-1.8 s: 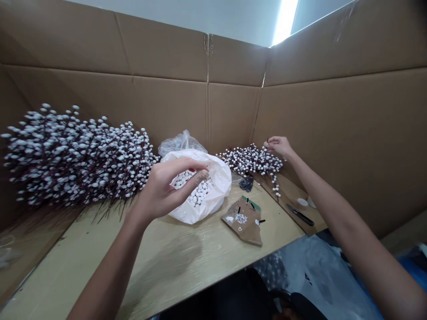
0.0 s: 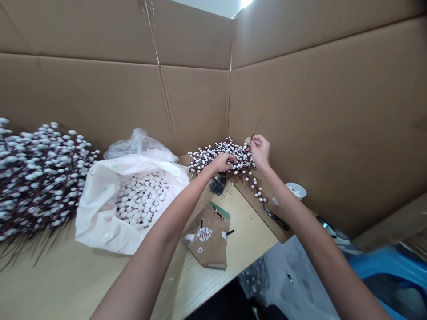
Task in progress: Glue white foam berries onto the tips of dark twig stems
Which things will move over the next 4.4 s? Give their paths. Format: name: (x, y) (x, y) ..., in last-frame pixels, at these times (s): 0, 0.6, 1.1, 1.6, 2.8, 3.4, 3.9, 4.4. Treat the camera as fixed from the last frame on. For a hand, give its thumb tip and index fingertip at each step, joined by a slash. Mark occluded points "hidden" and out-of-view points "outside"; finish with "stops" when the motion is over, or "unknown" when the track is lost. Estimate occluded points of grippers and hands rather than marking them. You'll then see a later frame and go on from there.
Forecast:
dark twig stem with a few white berries: (248, 144) (247, 141) (245, 139) (248, 140) (237, 134) (197, 134) (105, 201) (44, 264)
right hand: (247, 139)/(251, 142) (246, 137)/(249, 140) (244, 134)/(248, 138) (247, 136)/(251, 139) (237, 126)/(243, 128) (214, 137)/(223, 133) (123, 217)/(94, 215) (97, 238)/(96, 203)

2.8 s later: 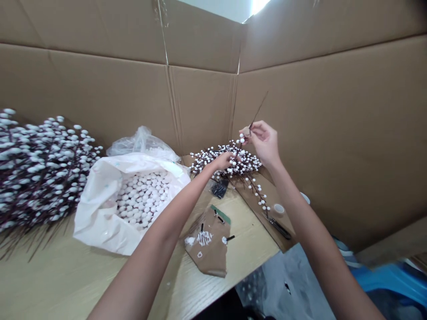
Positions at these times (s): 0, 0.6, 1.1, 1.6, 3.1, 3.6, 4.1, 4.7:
dark twig stem with a few white berries: (244, 138) (206, 137) (109, 199) (44, 264) (112, 219) (113, 218) (110, 221) (138, 208)
right hand: (244, 130)/(250, 132) (223, 141)/(232, 136) (126, 217)/(98, 214) (99, 238)/(100, 201) unknown

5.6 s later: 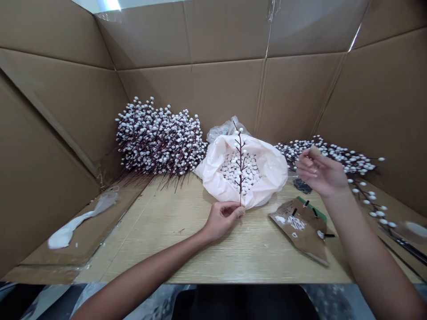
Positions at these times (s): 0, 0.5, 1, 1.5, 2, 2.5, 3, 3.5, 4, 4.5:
right hand: (308, 151)/(305, 155) (313, 156)/(314, 148) (305, 157)/(306, 149) (301, 158)/(301, 151) (300, 156)/(298, 151) (300, 157)/(300, 153) (300, 158)/(299, 153) (303, 156)/(301, 153) (301, 157)/(300, 153) (303, 154)/(301, 153)

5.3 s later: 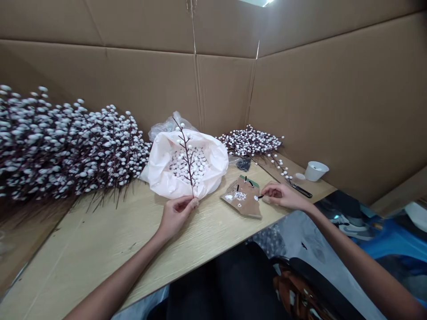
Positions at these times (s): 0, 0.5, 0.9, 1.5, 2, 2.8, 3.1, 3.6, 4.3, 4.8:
dark twig stem with a few white berries: (188, 158) (189, 158) (185, 160) (185, 163) (186, 162) (187, 162) (184, 164) (176, 170) (187, 163) (187, 163)
small black glue applicator stick: (261, 196) (262, 190) (231, 161) (189, 171) (185, 175) (195, 165) (192, 168) (194, 165) (185, 176) (188, 178)
left hand: (199, 202)/(198, 200) (200, 202)/(199, 201) (197, 201)/(198, 205) (199, 202)/(200, 206) (199, 202)/(200, 203) (199, 202)/(200, 205) (197, 205)/(199, 209) (195, 206)/(195, 215) (199, 206)/(200, 210) (199, 206)/(200, 212)
right hand: (263, 199)/(262, 197) (264, 191)/(266, 193) (240, 163)/(238, 160) (202, 174)/(198, 173) (200, 176)/(192, 179) (207, 169)/(203, 165) (205, 172)/(202, 167) (206, 168)/(206, 163) (200, 180)/(195, 178) (202, 180)/(197, 180)

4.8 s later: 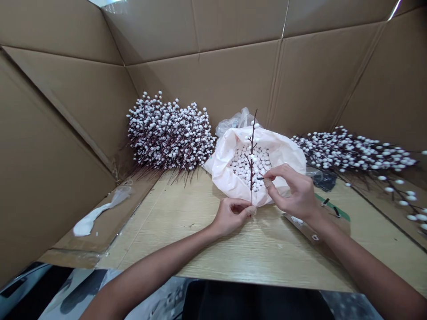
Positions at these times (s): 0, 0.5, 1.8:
small black glue applicator stick: (262, 179) (261, 178) (276, 157)
right hand: (270, 183)/(265, 181) (270, 184)/(264, 182) (282, 164)/(281, 158)

